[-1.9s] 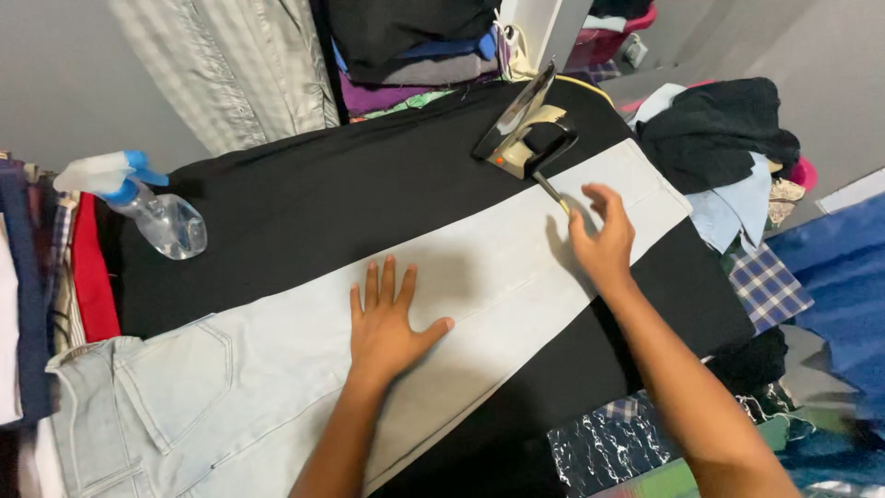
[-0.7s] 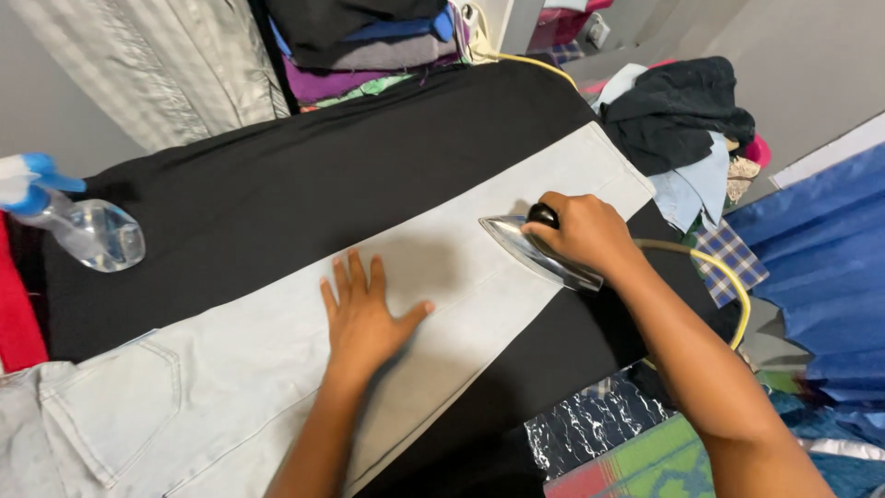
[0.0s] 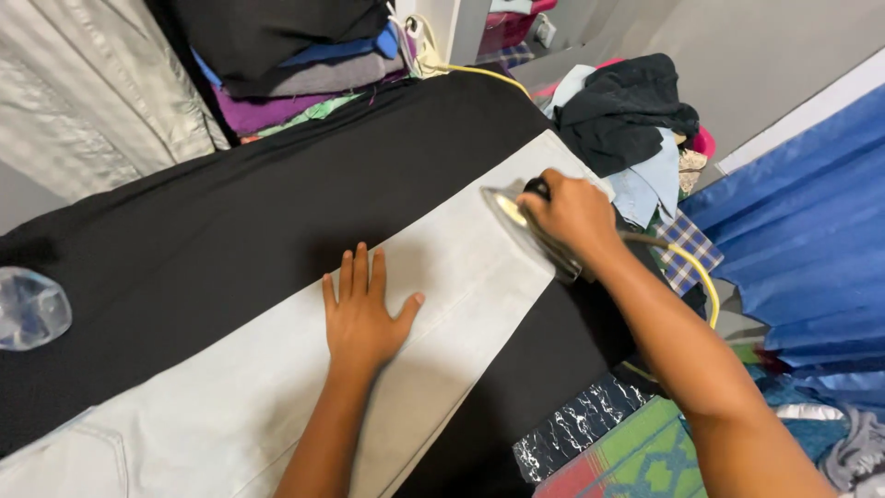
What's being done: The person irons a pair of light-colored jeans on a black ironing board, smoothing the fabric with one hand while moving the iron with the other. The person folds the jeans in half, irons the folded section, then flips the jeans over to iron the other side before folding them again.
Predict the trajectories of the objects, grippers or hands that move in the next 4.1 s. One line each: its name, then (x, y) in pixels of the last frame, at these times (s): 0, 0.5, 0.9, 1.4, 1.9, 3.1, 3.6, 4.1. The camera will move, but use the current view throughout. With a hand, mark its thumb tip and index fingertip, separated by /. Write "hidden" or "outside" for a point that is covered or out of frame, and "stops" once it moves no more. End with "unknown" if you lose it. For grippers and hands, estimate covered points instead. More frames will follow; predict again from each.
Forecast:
metal clothes iron with yellow cord: (536, 230) (565, 200) (550, 191) (545, 197) (555, 192) (485, 284) (457, 263) (465, 319)
left hand: (421, 298)/(378, 256) (425, 295)/(381, 251) (425, 296)/(381, 252) (425, 296)/(378, 255) (422, 296)/(376, 256) (395, 321)/(357, 277) (366, 345)/(327, 301) (344, 447)/(303, 403)
right hand: (525, 199)/(545, 190) (554, 167)/(572, 158) (540, 153)/(561, 146) (536, 161)/(559, 155) (545, 147)/(565, 146) (458, 266)/(466, 251) (428, 241)/(446, 225) (447, 320)/(463, 302)

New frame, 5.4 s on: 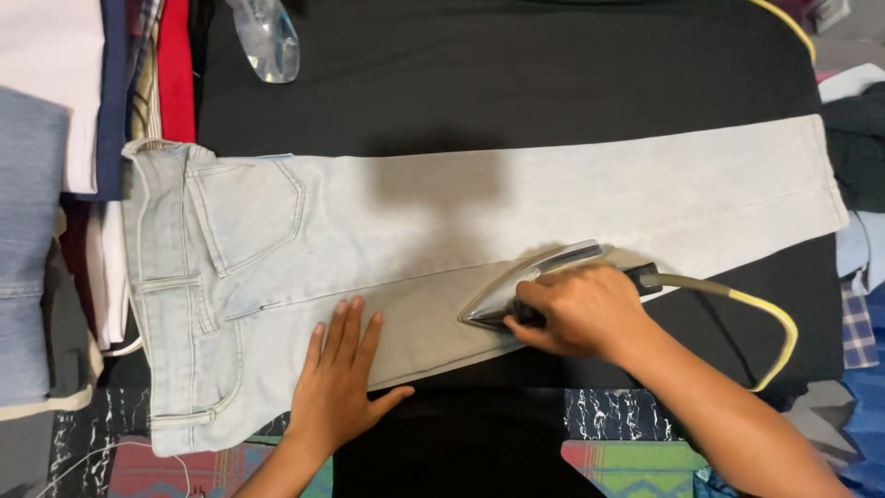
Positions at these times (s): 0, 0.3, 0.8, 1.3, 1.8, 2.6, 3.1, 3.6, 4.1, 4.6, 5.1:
metal clothes iron with yellow cord: (545, 285) (527, 294) (492, 303) (470, 321) (432, 257) (391, 205) (396, 192) (384, 187) (375, 194) (364, 192) (381, 197)
left hand: (411, 389)/(370, 312) (386, 391)/(371, 315) (352, 389)/(362, 359) (342, 392)/(339, 389) (301, 274)/(273, 221) (283, 232)/(253, 177) (286, 245)/(255, 172) (270, 228)/(251, 172) (266, 226)/(252, 172) (266, 222)/(248, 168) (243, 206)/(224, 165)
right hand: (515, 313)/(542, 308) (492, 319)/(520, 313) (448, 329)/(475, 319) (429, 361)/(450, 345) (406, 267)/(425, 249) (357, 210)/(377, 186) (363, 190)/(383, 167) (343, 183)/(363, 163) (334, 202)/(350, 176) (322, 197)/(339, 171) (344, 204)/(361, 175)

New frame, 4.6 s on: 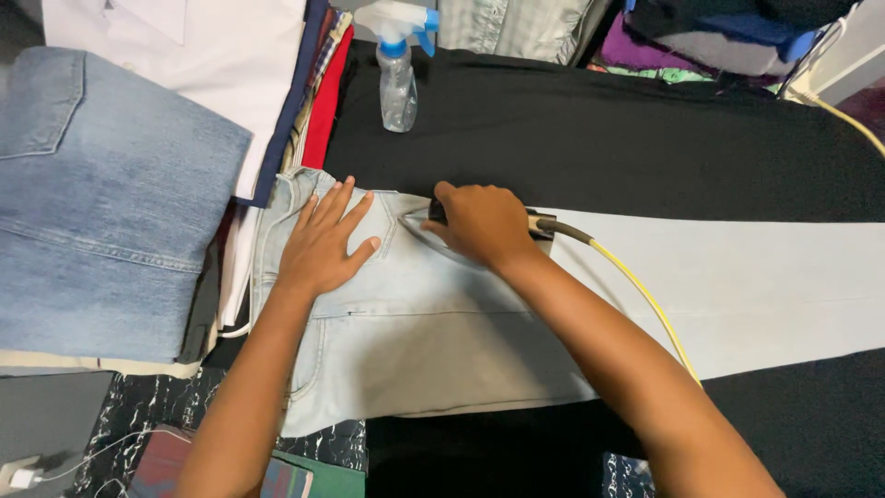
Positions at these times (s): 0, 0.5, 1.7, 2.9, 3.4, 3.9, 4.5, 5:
metal clothes iron with yellow cord: (467, 227) (484, 232) (575, 226) (706, 271) (810, 284) outside (829, 333) (834, 325)
left hand: (375, 242)/(368, 196) (359, 227)/(350, 191) (371, 235)/(355, 192) (554, 266)/(527, 211) (582, 269)/(554, 218) (586, 267)/(557, 217) (642, 305)/(619, 244) (629, 276)/(603, 224)
right hand: (432, 227)/(448, 206) (451, 235)/(467, 212) (545, 212)/(571, 202) (690, 246)/(717, 237) (824, 243)/(863, 249) outside (832, 303)/(856, 300) (843, 290)/(871, 290)

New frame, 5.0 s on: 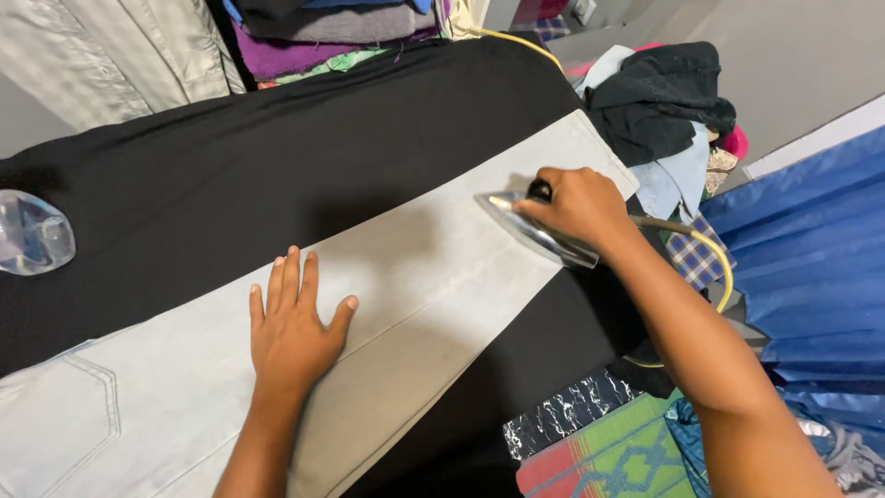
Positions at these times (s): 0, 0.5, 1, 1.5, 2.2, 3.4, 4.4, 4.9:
metal clothes iron with yellow cord: (542, 227) (573, 171) (608, 100) (593, 20) (575, 30) (565, 36) stops
light-colored jeans: (304, 367) (304, 367) (304, 367) (304, 367) (304, 367) (320, 332) (299, 342) (265, 356)
right hand: (519, 207)/(539, 193) (562, 130)/(587, 122) (612, 58)/(628, 59) outside (627, 14)/(606, 15) (585, 137)/(604, 130) (572, 178)/(574, 155) (441, 287)/(438, 258)

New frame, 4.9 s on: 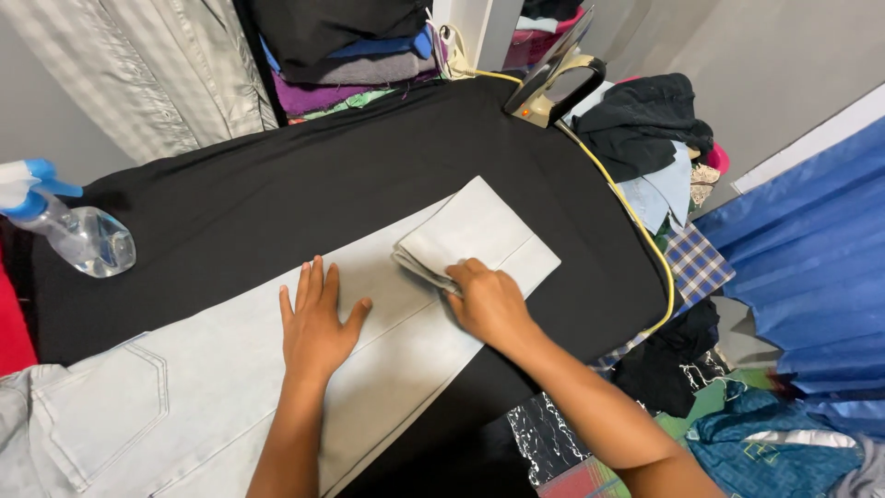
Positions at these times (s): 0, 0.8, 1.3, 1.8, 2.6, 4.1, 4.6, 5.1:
left hand: (369, 298)/(334, 270) (431, 270)/(416, 237) (460, 267)/(433, 227) (466, 272)/(429, 236) (484, 188)/(470, 196) (514, 230)/(496, 192) (484, 262)/(455, 221) (465, 274)/(437, 231)
right hand: (452, 298)/(449, 272) (426, 320)/(425, 311) (465, 252)/(468, 203) (463, 258)/(467, 216) (508, 229)/(515, 211) (505, 281)/(524, 237) (525, 286)/(528, 241) (598, 101)/(626, 90)

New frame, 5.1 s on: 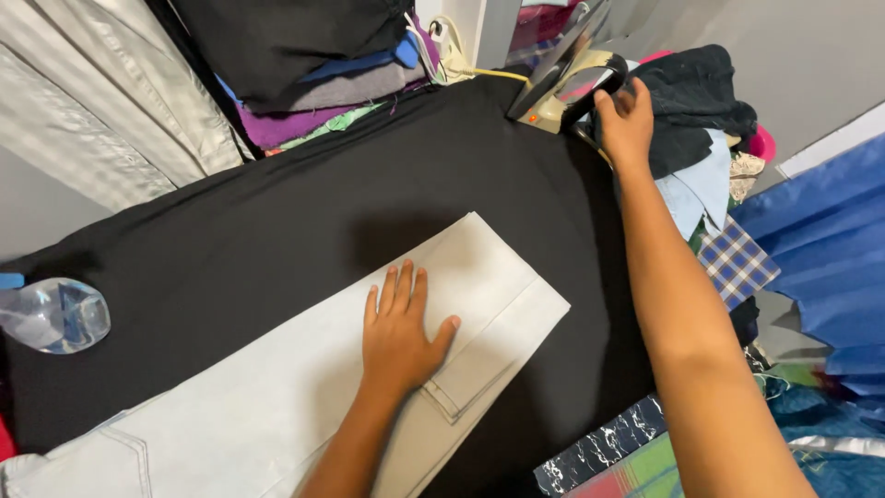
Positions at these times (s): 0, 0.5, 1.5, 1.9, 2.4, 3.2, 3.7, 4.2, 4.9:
metal clothes iron with yellow cord: (564, 77) (561, 93) (503, 262) (504, 271) (479, 343) (488, 262) (510, 289) (485, 314) (455, 347)
left hand: (454, 320)/(420, 272) (453, 326)/(418, 277) (435, 328)/(392, 279) (422, 323)/(389, 285) (436, 388)/(383, 309) (437, 398)/(373, 318) (437, 394)/(373, 320) (428, 405)/(365, 329) (422, 406)/(358, 329)
right hand: (600, 98)/(633, 81) (583, 61)/(587, 66) (477, 220)/(500, 208) (488, 230)/(514, 223) (460, 338)/(478, 318) (467, 229)/(489, 219) (491, 262)/(520, 245) (464, 304)/(486, 287) (435, 346)/(455, 323)

